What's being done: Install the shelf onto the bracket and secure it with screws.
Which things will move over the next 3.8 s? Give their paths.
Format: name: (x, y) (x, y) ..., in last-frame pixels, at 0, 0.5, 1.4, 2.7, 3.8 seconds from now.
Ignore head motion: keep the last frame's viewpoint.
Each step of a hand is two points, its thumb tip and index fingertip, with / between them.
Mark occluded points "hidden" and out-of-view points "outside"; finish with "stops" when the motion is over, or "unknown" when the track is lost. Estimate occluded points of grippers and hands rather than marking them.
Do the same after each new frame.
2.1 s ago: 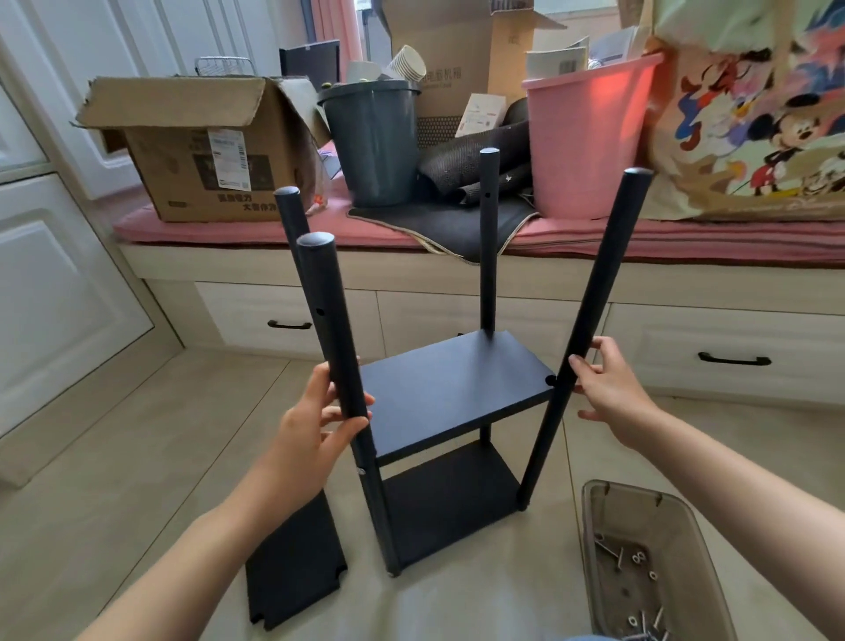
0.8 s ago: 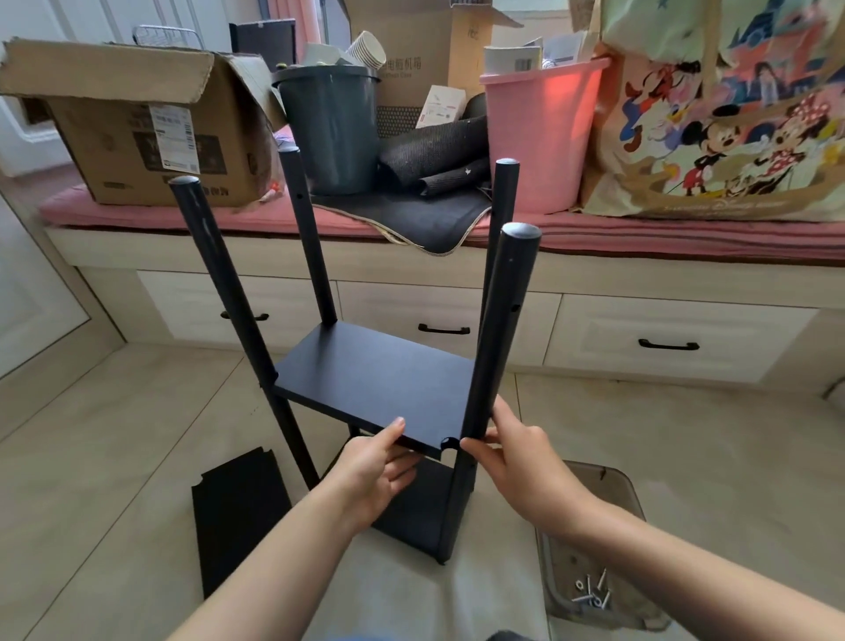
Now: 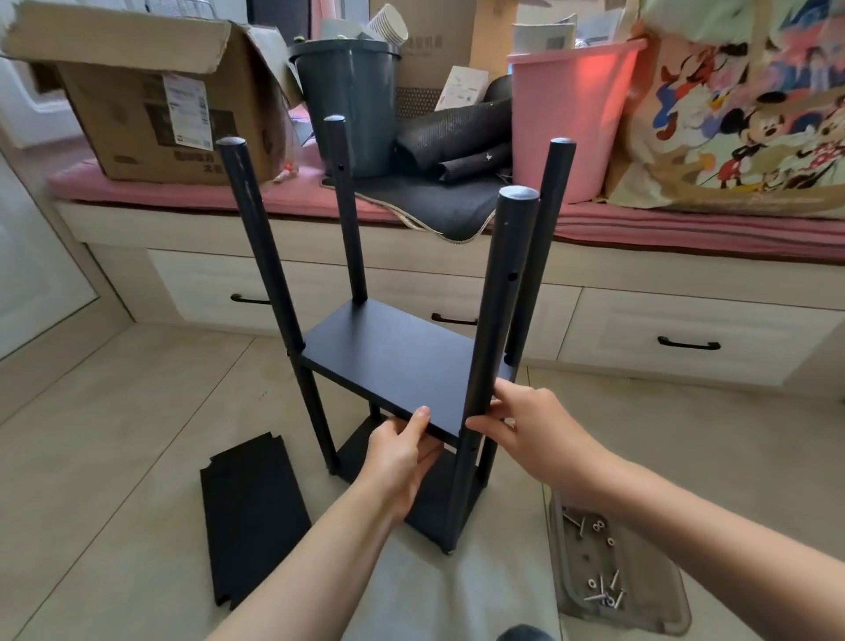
black metal shelf rack: (399, 365) (399, 358) (419, 353) (431, 355) (409, 355)
left hand: (426, 411)/(432, 410) (464, 443)/(439, 363) (502, 426)/(463, 367) (510, 428)/(469, 381) (487, 454)/(475, 375)
right hand: (467, 418)/(459, 396) (464, 412)/(453, 377) (565, 473)/(554, 462) (594, 545)/(590, 535) (513, 485)/(518, 482)

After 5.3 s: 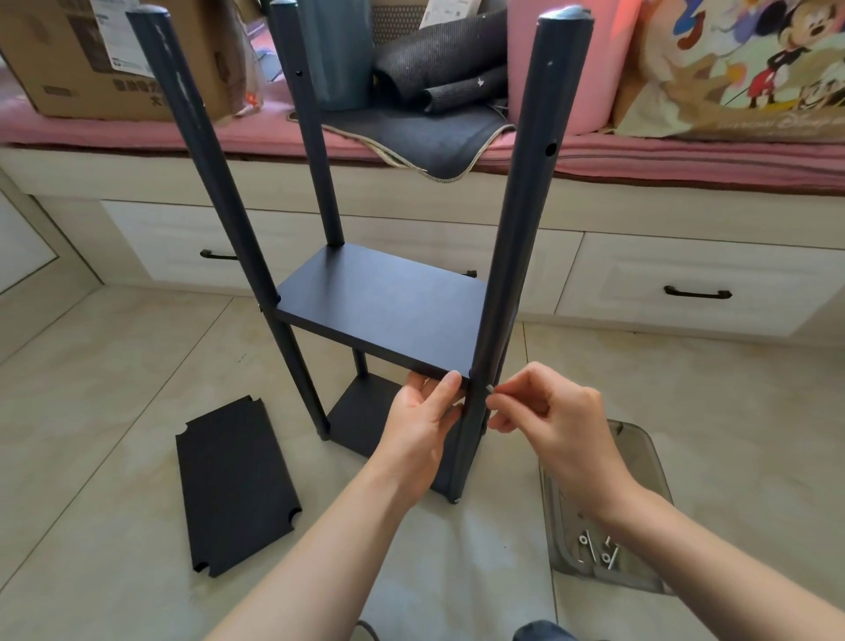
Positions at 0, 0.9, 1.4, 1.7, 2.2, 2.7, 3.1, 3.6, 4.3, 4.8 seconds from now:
silver screw: (490, 389) (498, 395) (505, 392) (508, 392) (512, 397) (510, 393) (513, 395) (514, 397) (492, 367) (487, 363)
left hand: (458, 375)/(461, 363) (464, 368)/(459, 354) (467, 368)/(462, 355) (466, 365)/(463, 356) stops
right hand: (491, 401)/(500, 406) (497, 410)/(513, 412) (513, 407)/(526, 418) (512, 411)/(522, 413) (512, 412)/(525, 418) (508, 404)/(517, 410) (513, 410)/(524, 411) (515, 412)/(529, 417) (496, 398)/(503, 369) (503, 392)/(496, 363)

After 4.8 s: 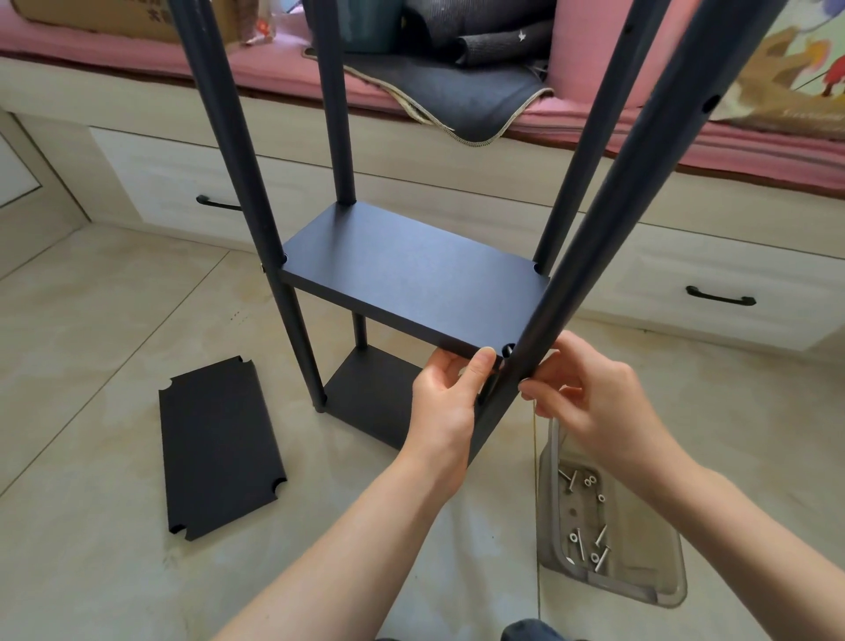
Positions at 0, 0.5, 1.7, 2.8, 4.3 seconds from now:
black metal shelf rack: (415, 278) (414, 275) (418, 275) (430, 271) (456, 282)
left hand: (487, 344)/(491, 347) (489, 337)/(493, 339) (533, 382)/(516, 338) (528, 377)/(528, 305) (524, 374)/(518, 321)
right hand: (521, 384)/(519, 353) (518, 381)/(525, 332) (530, 372)/(509, 330) (526, 328)/(501, 349) (576, 530)/(572, 517)

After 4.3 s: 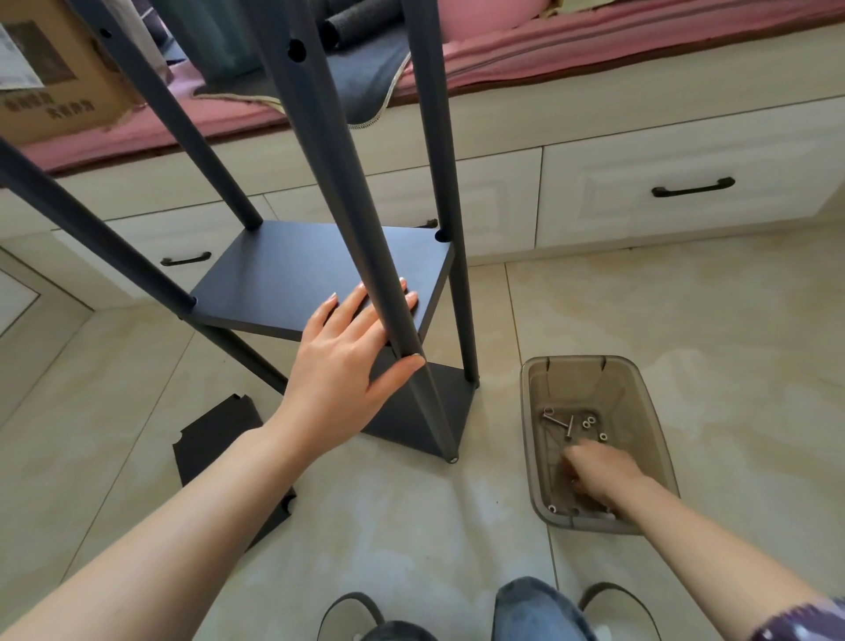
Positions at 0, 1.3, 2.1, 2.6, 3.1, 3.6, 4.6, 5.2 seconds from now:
black metal shelf rack: (323, 280) (306, 280) (105, 341) (52, 438) (89, 485) (97, 492) (117, 482) (114, 478)
left hand: (417, 349)/(411, 296) (412, 330)/(393, 265) (76, 367)/(79, 310) (24, 468)/(49, 427) (77, 515)/(87, 481) (68, 519)/(109, 559) (113, 519)/(149, 449) (120, 518)/(146, 451)
right hand: (579, 476)/(575, 463) (437, 330)/(421, 354) (247, 302)/(246, 318) (145, 362)/(163, 370) (152, 404)/(170, 412) (170, 401)/(192, 412) (175, 429)/(197, 432) (161, 469)/(157, 462)

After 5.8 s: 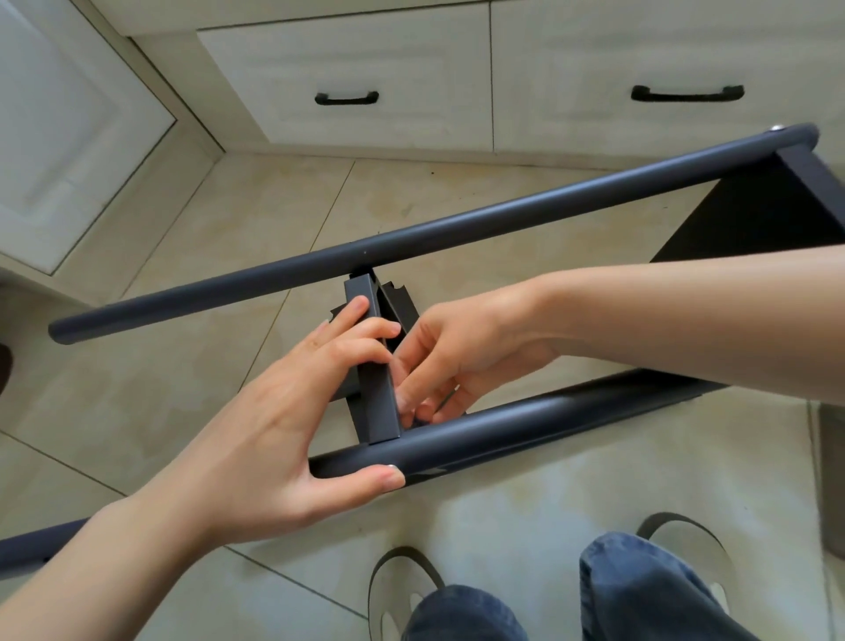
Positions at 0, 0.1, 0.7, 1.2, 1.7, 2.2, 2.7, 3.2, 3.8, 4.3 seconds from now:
black metal shelf rack: (378, 390) (377, 387) (377, 401) (377, 404) (378, 407) stops
silver screw: (393, 468) (393, 468) (392, 481) (393, 481) (393, 487) (394, 484) (394, 488) (395, 489) hidden hidden
left hand: (405, 470)/(398, 358) (405, 468)/(397, 358) (404, 483)/(398, 377) (406, 478)/(408, 366) (408, 484)/(409, 374) (407, 484)/(411, 373) (410, 484)/(411, 376) stops
right hand: (398, 409)/(397, 414) (398, 414)/(403, 421) (394, 427)/(404, 448) (398, 435)/(405, 444) (400, 438)/(408, 447) (401, 434)/(414, 446) (401, 438)/(411, 450) (402, 440)/(414, 451) (400, 440)/(424, 450) (403, 443)/(426, 452)

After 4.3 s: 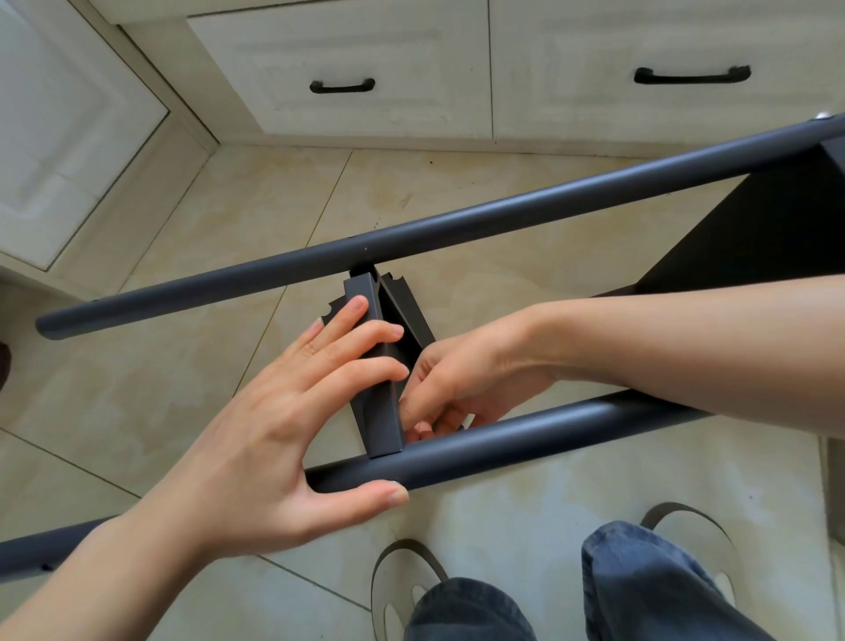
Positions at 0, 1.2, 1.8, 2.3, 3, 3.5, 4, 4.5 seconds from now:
black metal shelf rack: (378, 403) (378, 403) (378, 403) (378, 401) (391, 397) (381, 409) (381, 388) (390, 360)
left hand: (409, 478)/(409, 374) (409, 481)/(410, 376) (409, 481)/(409, 374) (406, 478)/(406, 373) (410, 463)/(402, 340) (343, 505)/(339, 475) (358, 457)/(380, 467) (364, 405)/(381, 404)
right hand: (403, 435)/(426, 444) (398, 432)/(405, 448) (398, 433)/(414, 444) (399, 430)/(423, 448) (459, 389)/(491, 411) (500, 414)/(495, 405) (409, 245)/(399, 210) (414, 208)/(392, 205)

